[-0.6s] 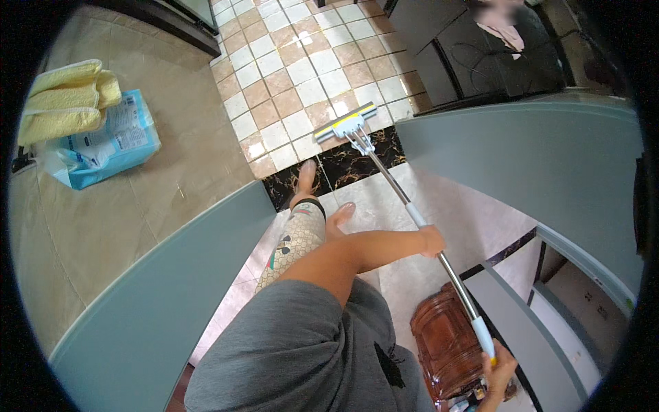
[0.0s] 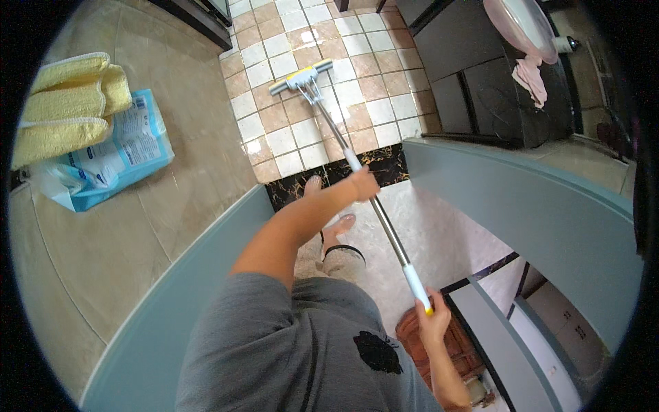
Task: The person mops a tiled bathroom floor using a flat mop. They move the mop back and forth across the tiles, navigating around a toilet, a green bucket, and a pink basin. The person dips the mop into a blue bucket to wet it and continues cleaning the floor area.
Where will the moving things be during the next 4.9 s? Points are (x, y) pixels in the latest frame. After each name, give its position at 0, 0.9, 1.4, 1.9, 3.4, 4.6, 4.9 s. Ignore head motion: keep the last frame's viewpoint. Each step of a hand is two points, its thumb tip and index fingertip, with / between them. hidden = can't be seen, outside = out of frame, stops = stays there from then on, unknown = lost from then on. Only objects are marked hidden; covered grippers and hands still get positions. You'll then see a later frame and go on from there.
sponge mop with metal handle: (352, 160) (317, 147) (373, 261) (312, 194) (380, 248) (362, 227) (388, 266)
left hand: (366, 196)/(366, 194) (343, 192)/(349, 183) (398, 301)/(401, 295) (339, 232)/(335, 232) (394, 315)/(401, 309) (368, 243)/(371, 242) (392, 289)/(391, 287)
right hand: (419, 300)/(431, 289) (367, 266)/(377, 242) (440, 361)/(447, 345) (372, 311)/(377, 294) (417, 359)/(423, 348) (400, 347)/(409, 333) (413, 377)/(421, 366)

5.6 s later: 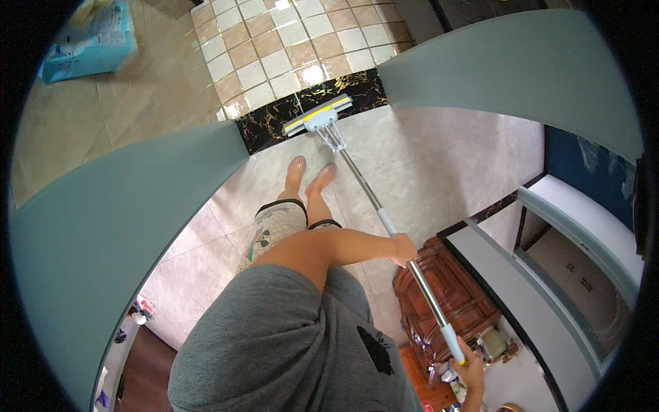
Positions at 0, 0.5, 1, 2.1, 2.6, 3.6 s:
sponge mop with metal handle: (386, 220) (343, 200) (347, 225) (368, 248) (378, 216) (343, 138)
left hand: (403, 266)/(403, 259) (364, 236)/(361, 232) (360, 252)/(360, 251) (375, 279)/(375, 276) (379, 249)/(379, 248) (359, 181)/(360, 177)
right hand: (452, 362)/(460, 338) (425, 328)/(428, 307) (415, 336)/(415, 320) (413, 356)/(420, 344) (401, 338)/(409, 327) (395, 281)/(404, 261)

